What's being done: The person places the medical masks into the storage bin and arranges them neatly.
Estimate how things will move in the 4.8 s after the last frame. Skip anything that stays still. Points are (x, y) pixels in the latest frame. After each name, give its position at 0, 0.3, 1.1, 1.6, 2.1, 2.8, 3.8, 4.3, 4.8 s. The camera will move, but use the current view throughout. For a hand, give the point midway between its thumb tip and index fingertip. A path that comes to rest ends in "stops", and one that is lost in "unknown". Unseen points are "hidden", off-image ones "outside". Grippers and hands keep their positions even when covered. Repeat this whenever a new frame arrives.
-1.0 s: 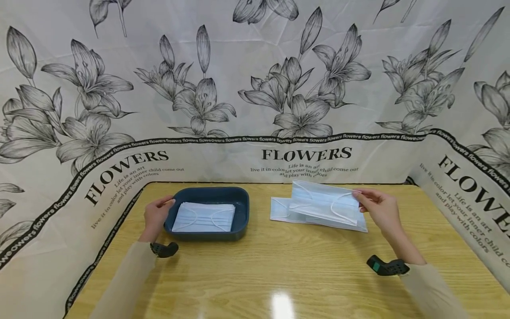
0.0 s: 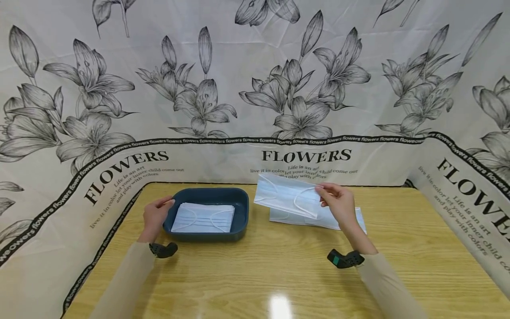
light blue medical mask: (288, 195) (278, 193) (255, 193) (239, 197) (225, 200) (213, 203) (205, 213) (200, 215) (200, 217)
right hand: (323, 185) (315, 183) (291, 182) (274, 184) (259, 186) (246, 187) (236, 196) (232, 198) (231, 202)

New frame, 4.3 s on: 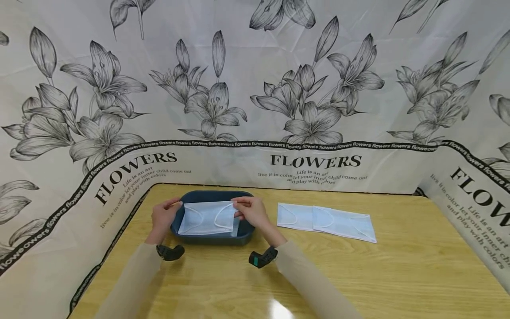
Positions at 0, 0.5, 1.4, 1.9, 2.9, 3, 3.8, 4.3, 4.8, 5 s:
right hand: (241, 201) (239, 205) (240, 209) (240, 207) (241, 213) (243, 213) (268, 211) (290, 210) (312, 214) (320, 218)

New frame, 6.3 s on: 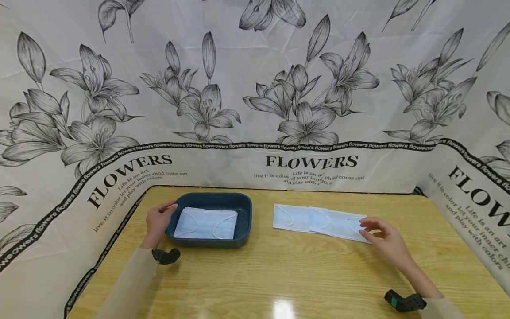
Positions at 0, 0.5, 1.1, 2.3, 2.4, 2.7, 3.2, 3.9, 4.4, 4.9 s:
right hand: (367, 225) (369, 221) (369, 216) (368, 217) (368, 217) (371, 215) (374, 214) (379, 210) (379, 209) (381, 203)

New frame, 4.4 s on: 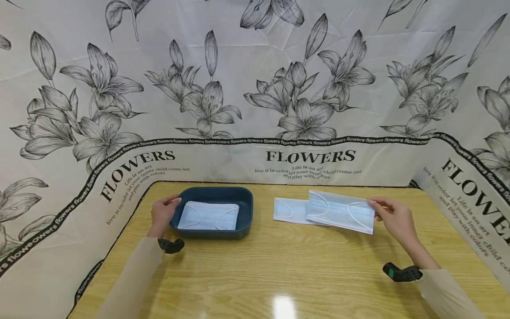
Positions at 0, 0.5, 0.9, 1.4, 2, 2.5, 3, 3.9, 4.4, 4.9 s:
light blue medical mask: (340, 212) (339, 207) (330, 204) (317, 200) (298, 199) (277, 201) (262, 201) (240, 203) (228, 204) (218, 206)
right hand: (375, 201) (376, 195) (366, 192) (352, 188) (334, 186) (310, 189) (296, 189) (274, 190) (261, 189) (249, 190)

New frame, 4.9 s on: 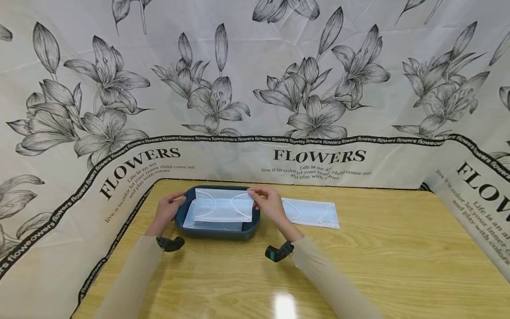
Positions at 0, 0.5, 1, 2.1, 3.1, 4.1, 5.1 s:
light blue medical mask: (224, 206) (216, 209) (213, 210) (213, 213) stops
right hand: (256, 190) (249, 193) (245, 195) (244, 200) (261, 193) (305, 194) (332, 208)

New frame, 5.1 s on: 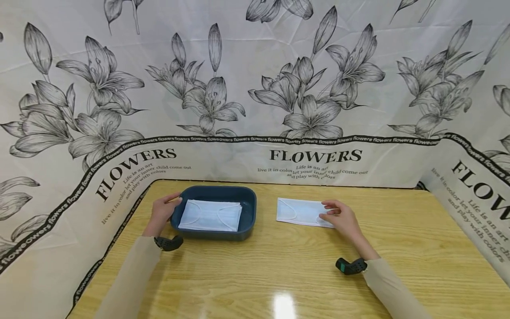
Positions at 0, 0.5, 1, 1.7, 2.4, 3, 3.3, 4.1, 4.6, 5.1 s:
light blue medical mask: (306, 213) (306, 213) (306, 213) (305, 212) (304, 212) (305, 211) (309, 207) (309, 199) (301, 197) (284, 193)
right hand: (328, 208) (335, 204) (333, 202) (331, 204) (334, 201) (336, 201) (341, 198) (342, 186) (335, 186) (319, 186)

